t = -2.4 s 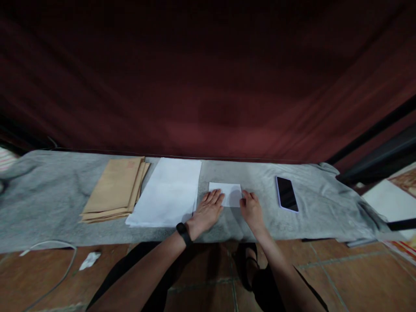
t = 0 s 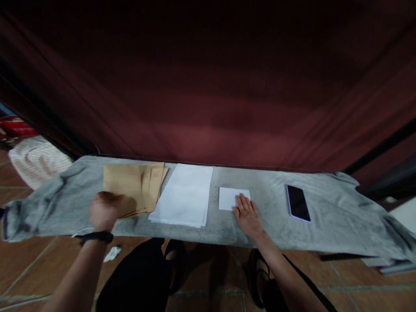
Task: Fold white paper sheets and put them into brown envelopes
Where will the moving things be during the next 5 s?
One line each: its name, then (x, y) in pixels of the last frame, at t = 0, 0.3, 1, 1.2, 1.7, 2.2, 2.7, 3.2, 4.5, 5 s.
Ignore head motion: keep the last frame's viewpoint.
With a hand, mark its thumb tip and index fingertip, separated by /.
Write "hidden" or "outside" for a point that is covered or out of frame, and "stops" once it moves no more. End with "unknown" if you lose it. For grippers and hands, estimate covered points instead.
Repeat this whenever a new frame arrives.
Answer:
brown envelope: hidden (147, 173) (196, 194) (199, 195) (198, 193) (185, 186) stops
right hand: (235, 209)/(237, 197) (234, 206)/(236, 196) (234, 206)/(236, 195) (233, 206)/(236, 195) (234, 206)/(235, 195) (234, 206)/(235, 196) (233, 208)/(230, 197) (248, 206)/(250, 196) (236, 203)/(238, 192) (242, 197)/(242, 188)

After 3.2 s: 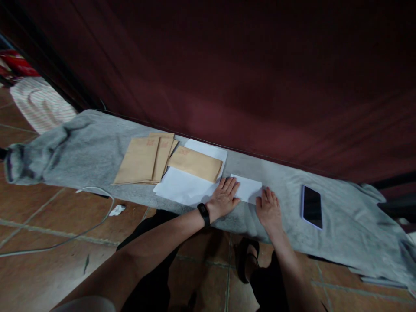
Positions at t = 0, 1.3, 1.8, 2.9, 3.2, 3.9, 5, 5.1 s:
folded white paper: (246, 190) (246, 187) (245, 187) (261, 183) (261, 183) (261, 183) (246, 188) (246, 189)
brown envelope: (195, 164) (195, 164) (194, 161) (220, 174) (219, 179) (217, 178) (203, 174) (203, 174)
left hand: (239, 200)/(239, 185) (240, 196)/(242, 184) (221, 177)/(219, 173) (229, 205)/(239, 178) (220, 200)/(233, 169) (220, 193)/(234, 168) (206, 188)/(217, 161) (206, 189)/(217, 161)
right hand: (258, 199)/(261, 189) (246, 193)/(249, 182) (254, 189)/(255, 179) (243, 186)/(239, 182) (241, 191)/(237, 188) (242, 186)/(241, 186) (252, 192)/(260, 190) (252, 193)/(260, 190)

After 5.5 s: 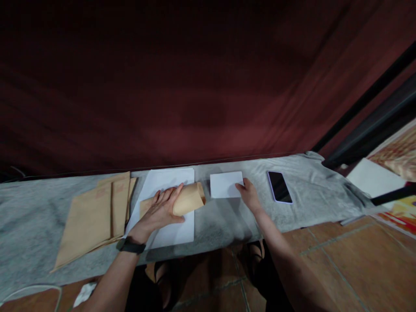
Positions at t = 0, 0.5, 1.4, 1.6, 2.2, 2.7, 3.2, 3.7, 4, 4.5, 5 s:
folded white paper: (227, 185) (216, 190) (218, 196) (220, 194) hidden hidden hidden hidden hidden hidden hidden
brown envelope: (174, 202) (172, 200) (187, 200) (191, 201) (193, 201) (210, 184) (218, 184) (222, 190) stops
left hand: (182, 217)/(182, 185) (181, 215)/(180, 183) (195, 217)/(197, 186) (198, 216)/(201, 186) (200, 216)/(204, 186) (207, 198)/(200, 183) (226, 204)/(223, 201) (215, 208)/(215, 201) (224, 214)/(226, 210) (220, 215)/(225, 205) (231, 192)/(233, 183)
right hand: (235, 185)/(236, 186) (226, 189)/(229, 190) (215, 195)/(215, 199) (214, 197)/(213, 201) (215, 199)/(216, 197) (226, 194)/(227, 190) (232, 200)/(231, 197) (234, 212)/(229, 201) (234, 214)/(227, 206) (226, 225)/(223, 209) (222, 228)/(222, 210)

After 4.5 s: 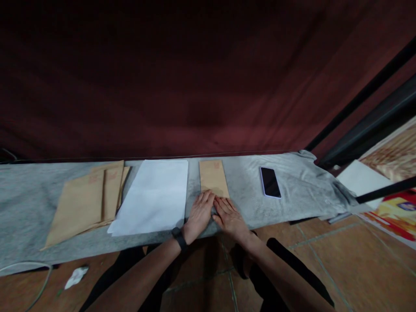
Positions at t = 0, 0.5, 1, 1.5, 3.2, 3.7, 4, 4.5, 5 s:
brown envelope: (214, 183) (213, 181) (214, 183) (214, 183) (212, 182) (221, 170) (220, 180) (215, 184) (214, 184)
left hand: (209, 206)/(215, 197) (222, 185)/(225, 176) (220, 181)/(223, 173) (216, 207)/(217, 193) (209, 201)/(203, 184) (216, 189)/(213, 181) (220, 200)/(212, 185) (208, 196)/(210, 187) (226, 175)/(226, 167)
right hand: (214, 215)/(212, 200) (211, 218)/(212, 201) (212, 216)/(213, 200) (219, 209)/(213, 200) (216, 208)/(217, 197) (235, 189)/(225, 185) (225, 196)/(216, 200) (218, 213)/(218, 197) (219, 212)/(218, 198)

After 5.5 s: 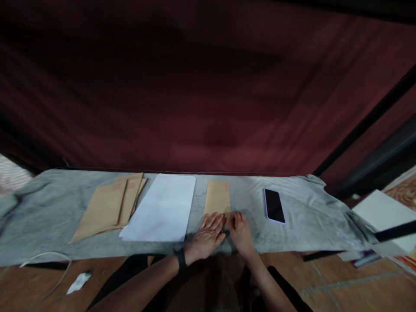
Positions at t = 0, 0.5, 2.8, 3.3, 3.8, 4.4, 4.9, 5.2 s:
brown envelope: (217, 203) (219, 203) (252, 200) stops
stack of brown envelopes: (110, 205) (110, 205) (102, 209) (100, 208) (97, 207) (100, 204) stops
white paper sheet: (164, 206) (164, 206) (159, 211) (158, 209) (145, 210) (182, 201) (203, 207) (206, 206)
right hand: (232, 220)/(229, 217) (228, 218)/(231, 215) (185, 205)/(185, 208) (178, 204)/(179, 205) (167, 205)/(168, 201) (208, 198)/(208, 200) (216, 205)/(217, 196) (211, 206)/(213, 197)

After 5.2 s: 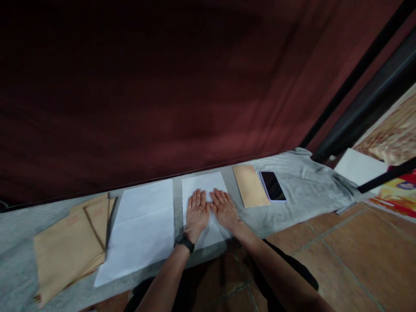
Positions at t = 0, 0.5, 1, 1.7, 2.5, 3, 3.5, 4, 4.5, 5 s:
left hand: (206, 205)/(205, 193) (205, 220)/(204, 205) (206, 243)/(196, 225) (191, 251)/(198, 238) (206, 197)/(206, 187) (196, 195)/(192, 186) (215, 198)/(213, 186) (206, 193)/(204, 183) (199, 192)/(194, 182) (199, 200)/(194, 190)
right hand: (212, 205)/(211, 195) (216, 212)/(214, 199) (226, 223)/(226, 206) (230, 244)/(222, 224) (208, 196)/(206, 187) (212, 193)/(213, 183) (209, 187)/(207, 181) (211, 189)/(212, 179) (212, 191)/(214, 180) (218, 200)/(219, 188)

